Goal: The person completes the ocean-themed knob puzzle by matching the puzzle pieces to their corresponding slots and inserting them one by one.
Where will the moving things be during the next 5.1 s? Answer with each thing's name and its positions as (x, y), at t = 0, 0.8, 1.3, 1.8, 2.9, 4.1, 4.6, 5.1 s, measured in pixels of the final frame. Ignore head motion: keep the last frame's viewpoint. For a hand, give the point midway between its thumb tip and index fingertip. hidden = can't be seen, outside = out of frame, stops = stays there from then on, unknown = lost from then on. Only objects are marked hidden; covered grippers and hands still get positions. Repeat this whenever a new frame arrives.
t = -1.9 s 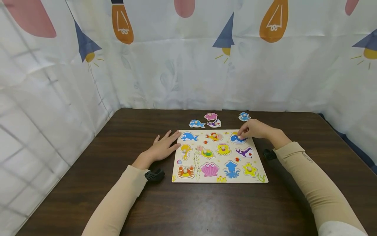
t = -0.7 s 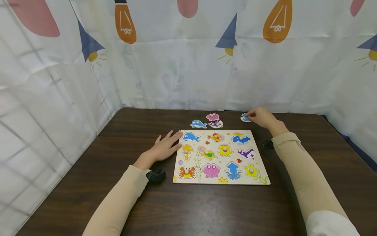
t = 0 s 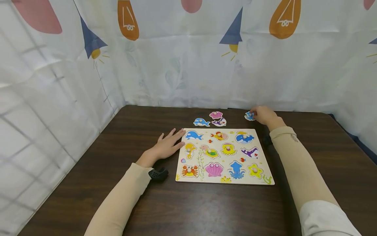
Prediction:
blue squid puzzle piece: (250, 116) (250, 117) (251, 117) (250, 118) (246, 130) (241, 155) (238, 166) (237, 171)
right hand: (249, 115) (247, 115) (248, 115) (248, 118) (243, 131) (238, 157) (235, 166) (233, 171)

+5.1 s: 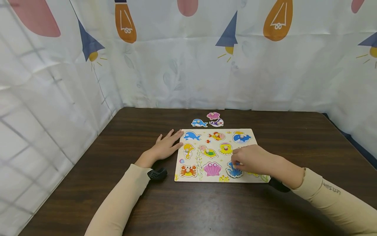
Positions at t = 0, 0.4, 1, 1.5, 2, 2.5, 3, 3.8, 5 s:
right hand: (230, 170) (230, 170) (229, 171) (229, 171) (228, 171) (229, 171) (229, 171) (226, 137) (212, 119)

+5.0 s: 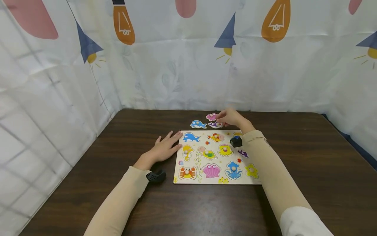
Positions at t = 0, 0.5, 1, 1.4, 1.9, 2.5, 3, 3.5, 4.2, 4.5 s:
purple orca puzzle piece: (216, 125) (215, 124) (215, 125) (214, 124) (215, 123) (220, 127) (229, 135) (240, 140) (246, 152) (246, 153)
right hand: (211, 120) (213, 124) (212, 126) (212, 125) (212, 124) (219, 129) (228, 137) (238, 143) (245, 154) (245, 156)

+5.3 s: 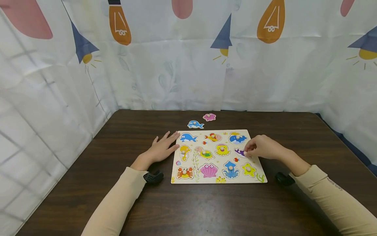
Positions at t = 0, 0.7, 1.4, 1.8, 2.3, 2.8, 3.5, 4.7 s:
right hand: (241, 156) (241, 155) (238, 136) (224, 128) (210, 119) (205, 114) (204, 114) (203, 120)

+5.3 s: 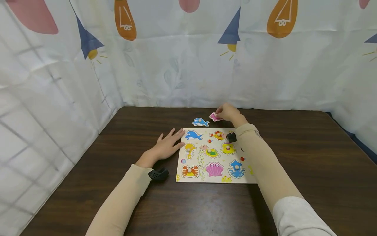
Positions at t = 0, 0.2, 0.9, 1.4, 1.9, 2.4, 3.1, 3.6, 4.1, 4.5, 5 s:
pink shell puzzle piece: (216, 117) (216, 116) (218, 120) (218, 129) (221, 139) (221, 152) (216, 160) (215, 165) (214, 166) (214, 166) (214, 169)
right hand: (211, 115) (212, 115) (212, 120) (213, 128) (216, 139) (216, 153) (211, 163) (208, 165) (207, 167) (208, 168) (209, 170)

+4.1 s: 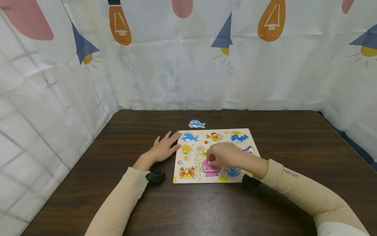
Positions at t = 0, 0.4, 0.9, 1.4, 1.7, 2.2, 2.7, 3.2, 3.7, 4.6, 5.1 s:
right hand: (204, 167) (204, 168) (205, 171) (204, 172) (204, 172) (204, 169) (207, 146) (200, 125) (195, 121) (189, 122) (190, 123)

